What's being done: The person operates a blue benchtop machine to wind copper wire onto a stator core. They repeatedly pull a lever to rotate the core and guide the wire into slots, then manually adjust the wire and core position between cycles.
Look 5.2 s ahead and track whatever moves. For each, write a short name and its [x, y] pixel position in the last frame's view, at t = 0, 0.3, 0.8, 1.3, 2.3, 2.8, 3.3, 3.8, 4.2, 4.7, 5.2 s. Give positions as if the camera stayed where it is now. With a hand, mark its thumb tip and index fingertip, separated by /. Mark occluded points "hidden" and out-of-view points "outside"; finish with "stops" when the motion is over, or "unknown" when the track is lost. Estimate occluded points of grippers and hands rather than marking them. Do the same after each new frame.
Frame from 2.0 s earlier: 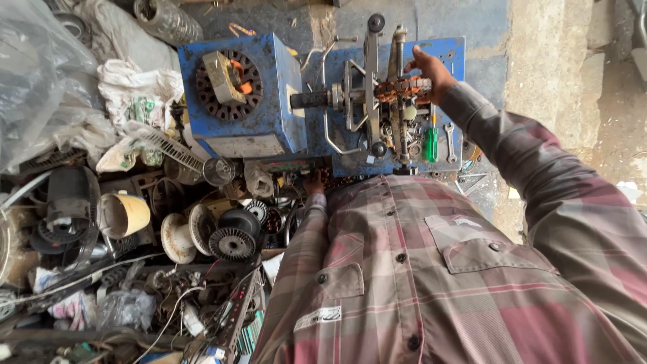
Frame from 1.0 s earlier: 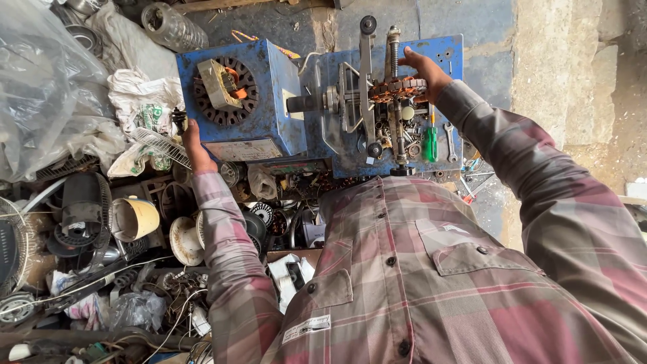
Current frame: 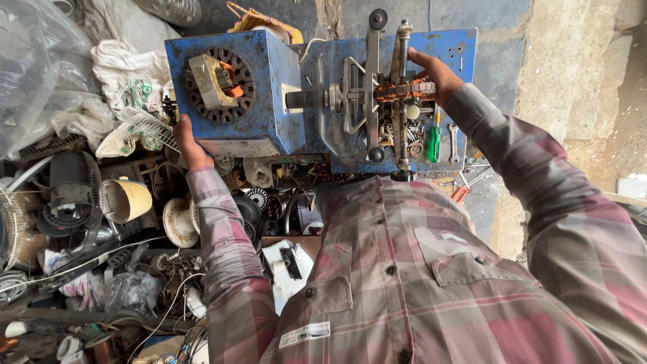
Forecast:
round copper-wound stator core: [405, 91] [410, 115] [416, 130] [411, 109] [407, 79] stops
left hand: [182, 118]/[182, 113] [178, 147]/[183, 134] [174, 165]/[185, 149] [183, 141]/[185, 133] [182, 100]/[181, 97] [183, 101]/[190, 112] [184, 103]/[191, 117] stops
right hand: [414, 50]/[405, 57] [413, 71]/[411, 69] [413, 92]/[414, 82] [410, 70]/[412, 66] [407, 44]/[410, 46] stops

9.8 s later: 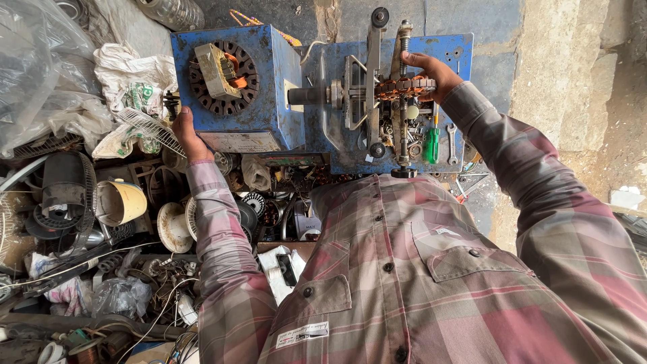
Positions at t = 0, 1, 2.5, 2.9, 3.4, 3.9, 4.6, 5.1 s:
left hand: [183, 106]/[189, 126] [182, 105]/[190, 121] [183, 107]/[190, 123] [182, 106]/[190, 122] [181, 103]/[187, 105] [185, 116]/[185, 116] [196, 115]/[202, 121] [192, 124]/[183, 123]
right hand: [404, 53]/[408, 58] [404, 52]/[408, 58] [403, 55]/[406, 60] [403, 54]/[408, 58] [402, 54]/[409, 56] [405, 60]/[405, 64] [409, 57]/[411, 61] [398, 106]/[422, 73]

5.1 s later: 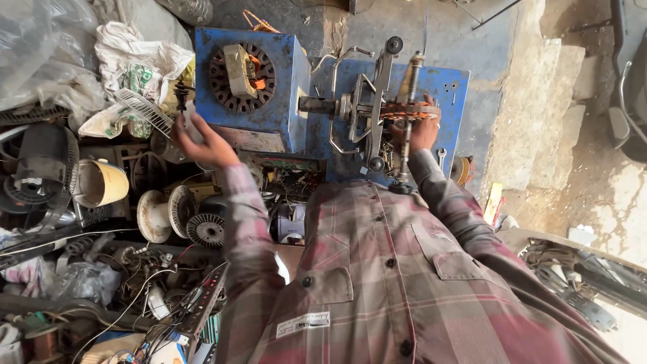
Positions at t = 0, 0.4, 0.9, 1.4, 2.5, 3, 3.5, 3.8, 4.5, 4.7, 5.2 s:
round copper-wound stator core: [409, 110] [419, 117] [427, 121] [432, 119] [426, 114] [416, 114] [413, 114] [412, 115] [411, 115] [409, 115] [405, 112]
left hand: [196, 117]/[187, 114] [384, 134]/[380, 118] [407, 162]/[407, 158] [434, 102]/[424, 100] [416, 51]/[411, 57] unknown
right hand: [394, 126]/[420, 100] [417, 133]/[439, 113] [436, 139]/[438, 131] [417, 144]/[430, 126] [437, 110]/[439, 110] [437, 98]/[438, 100] [428, 114]/[416, 108] [426, 117]/[418, 108] [432, 72]/[418, 86] [429, 72]/[416, 84] [412, 73]/[406, 77]

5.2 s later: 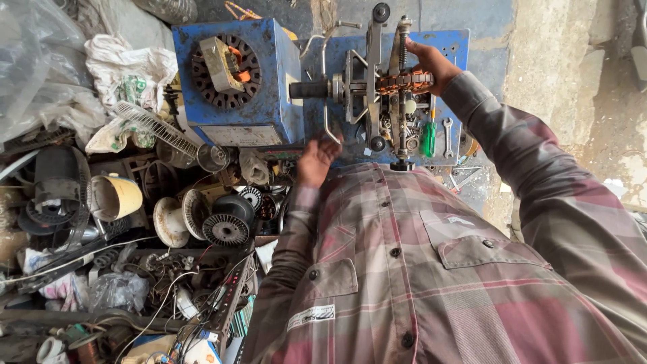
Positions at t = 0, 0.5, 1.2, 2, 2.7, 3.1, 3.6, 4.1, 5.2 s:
round copper-wound stator core: [404, 82] [402, 82] [400, 83] [402, 84] [403, 86] [405, 106] [413, 120] [407, 107] [403, 83]
left hand: [315, 142]/[326, 128] [330, 153]/[323, 149] [309, 150]/[303, 148] [186, 103]/[182, 101] [186, 106]/[181, 105] [183, 133]/[183, 126] [167, 159]/[175, 142] [181, 134]/[182, 126] [184, 103]/[190, 113]
right hand: [407, 38]/[401, 45] [402, 43]/[400, 46] [402, 44]/[402, 47] [402, 44]/[402, 48] [403, 45]/[403, 49] [406, 62]/[407, 62] [413, 80]/[416, 69] [404, 62]/[405, 60] [405, 40]/[402, 44]

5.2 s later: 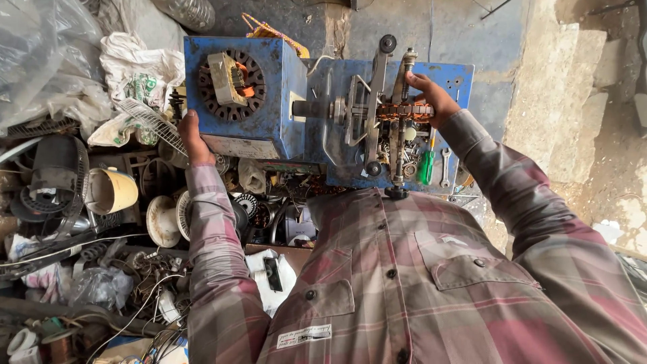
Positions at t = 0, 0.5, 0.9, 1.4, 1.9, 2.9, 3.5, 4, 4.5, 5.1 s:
left hand: [190, 110]/[194, 120] [190, 109]/[192, 118] [188, 109]/[193, 120] [188, 108]/[193, 124] [192, 111]/[194, 127] [199, 106]/[206, 120] [199, 99]/[207, 110] [198, 96]/[204, 95] [196, 101]/[203, 118] [196, 103]/[204, 118]

